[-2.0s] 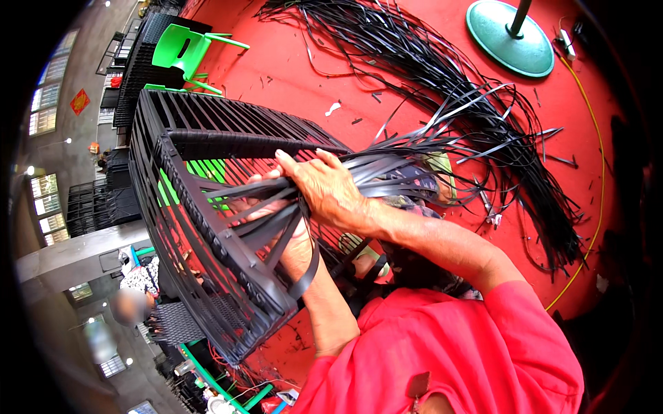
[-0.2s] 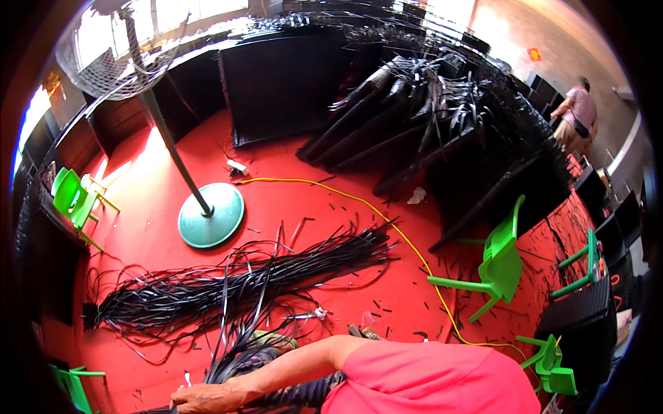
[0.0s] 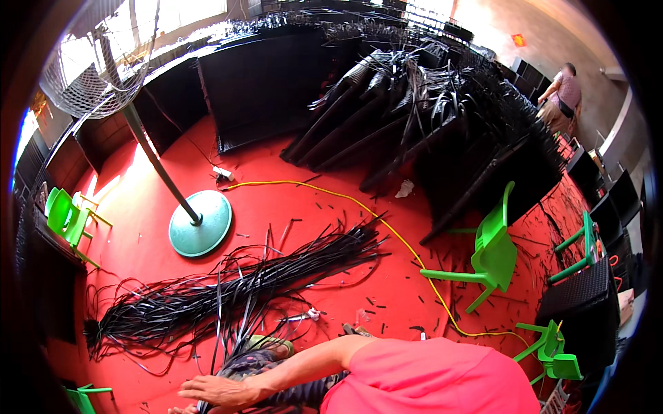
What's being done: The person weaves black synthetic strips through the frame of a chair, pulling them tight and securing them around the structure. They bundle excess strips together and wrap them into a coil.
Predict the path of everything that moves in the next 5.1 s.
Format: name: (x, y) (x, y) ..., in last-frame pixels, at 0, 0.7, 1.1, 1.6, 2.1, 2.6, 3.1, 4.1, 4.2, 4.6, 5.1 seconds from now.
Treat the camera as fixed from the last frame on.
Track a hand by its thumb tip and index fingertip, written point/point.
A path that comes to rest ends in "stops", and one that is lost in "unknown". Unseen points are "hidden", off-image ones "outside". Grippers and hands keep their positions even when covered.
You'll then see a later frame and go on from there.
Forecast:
bundle of black synthetic strips attached to the chair frame: (220, 375) (220, 391) (223, 387) (192, 408) (190, 344) (161, 317) (161, 309) (131, 290) (131, 298) (127, 326) (117, 343)
left hand: outside outside/(183, 413) outside (163, 413)/(159, 404) outside/(149, 411) (146, 413)/(143, 391) (220, 347)/(159, 331) (118, 292)/(120, 312) (105, 287)/(110, 314) (87, 282)/(94, 305) (66, 342)/(88, 361)
right hand: outside/(190, 407) (229, 391)/(227, 384) (228, 383)/(225, 377) (196, 404)/(177, 391) (203, 297)/(192, 298) (179, 264)/(166, 262) (180, 252)/(168, 251) (210, 332)/(213, 331) (212, 353)/(215, 353) (180, 399)/(167, 408) (169, 409)/outside

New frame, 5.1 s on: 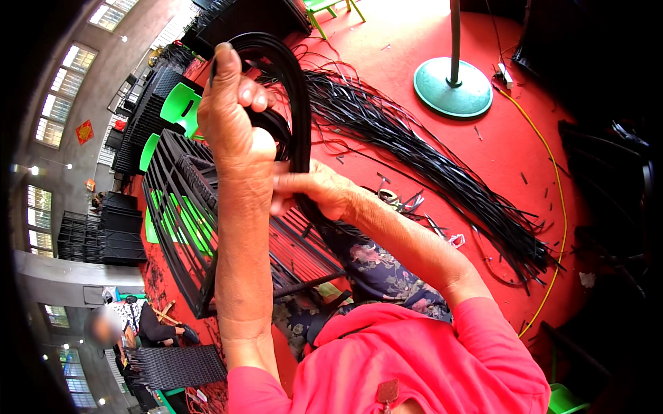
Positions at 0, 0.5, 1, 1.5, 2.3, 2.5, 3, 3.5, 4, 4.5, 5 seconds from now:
bundle of black synthetic strips attached to the chair frame: (290, 88) (236, 131) (206, 164) (192, 175) (205, 154) (205, 142) (208, 157) (211, 153) (216, 151) (210, 147) (209, 148)
left hand: (221, 46)/(233, 77) (146, 175)/(186, 180) (178, 223)/(192, 217) (239, 220)/(200, 176) (240, 167)/(248, 154) (241, 162)/(244, 158) (229, 174)/(233, 171) (232, 168)/(236, 167) (236, 174)/(238, 155) (235, 161)/(238, 143) (239, 139)/(232, 129)
right hand: (269, 177)/(252, 169) (266, 160)/(258, 155) (235, 154)/(224, 153) (207, 169)/(210, 167) (208, 156)/(208, 154) (224, 154)/(219, 151) (236, 174)/(242, 155) (235, 186)/(255, 153) (245, 163)/(249, 153) (233, 142)/(240, 131) (239, 137)/(225, 133)

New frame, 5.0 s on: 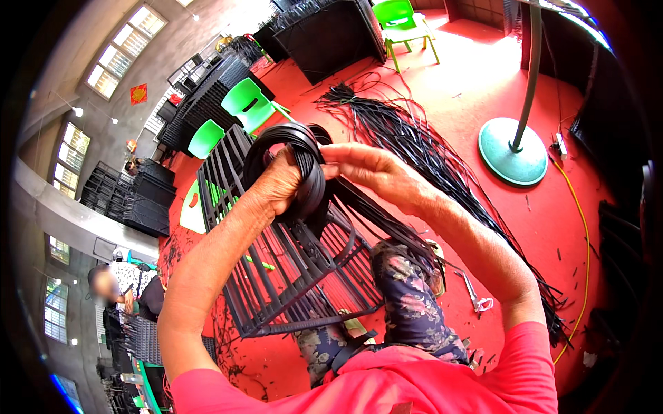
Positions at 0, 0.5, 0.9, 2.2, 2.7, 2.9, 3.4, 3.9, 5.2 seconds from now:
bundle of black synthetic strips attached to the chair frame: (302, 169) (311, 181) (318, 187) (325, 179) (329, 183) (332, 188) (330, 173) (346, 164) (386, 176)
left hand: (337, 170)/(330, 156) (339, 211)/(337, 196) (321, 201)/(331, 181) (359, 190)/(357, 169) (353, 177)/(363, 186) (346, 168)/(353, 182) (353, 158)/(359, 167) (396, 171)/(379, 186) (364, 201)/(357, 188)
right hand: (340, 168)/(323, 158) (333, 182)/(295, 135) (340, 178)/(323, 148) (380, 197)/(356, 200) (389, 186)/(358, 187) (386, 220)/(360, 191) (347, 211)/(355, 179) (353, 192)/(359, 197) (412, 223)/(436, 213)

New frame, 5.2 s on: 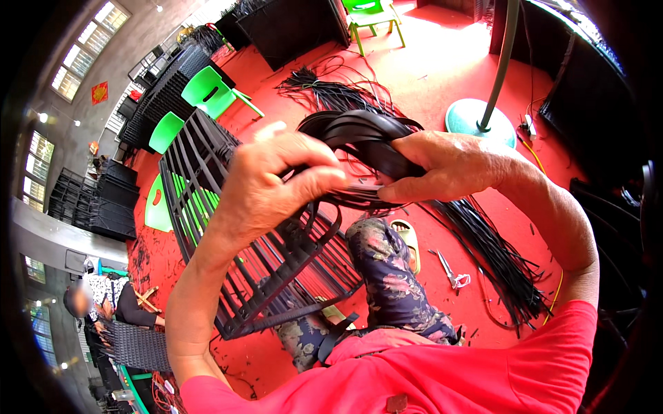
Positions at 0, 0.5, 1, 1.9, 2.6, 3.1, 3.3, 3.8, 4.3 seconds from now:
bundle of black synthetic strips attached to the chair frame: (357, 150) (362, 176) (372, 150) (361, 156) (374, 213) (365, 192) (362, 184) (356, 183) (345, 182)
left hand: (336, 177)/(327, 163) (377, 139)/(388, 137) (354, 111)/(374, 119) (335, 139)/(336, 112) (312, 178)/(340, 154) (330, 169)/(339, 150) (326, 168)/(339, 145) (333, 189)/(355, 143) (318, 149)/(331, 125)
right hand: (389, 198)/(411, 187) (395, 221)/(401, 195) (462, 93)/(462, 133) (373, 225)/(390, 216) (412, 263)/(383, 216) (355, 225)/(370, 171) (372, 202)/(370, 167) (362, 186)/(357, 161) (365, 215)/(365, 178)

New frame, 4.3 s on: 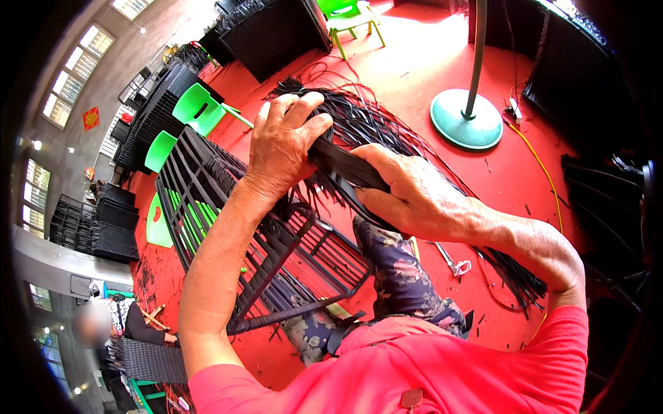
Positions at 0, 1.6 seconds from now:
bundle of black synthetic strips attached to the chair frame: (344, 171) (369, 225)
left hand: (315, 145)/(326, 121) (350, 225)/(339, 207)
right hand: (366, 196)/(362, 163) (390, 255)/(377, 232)

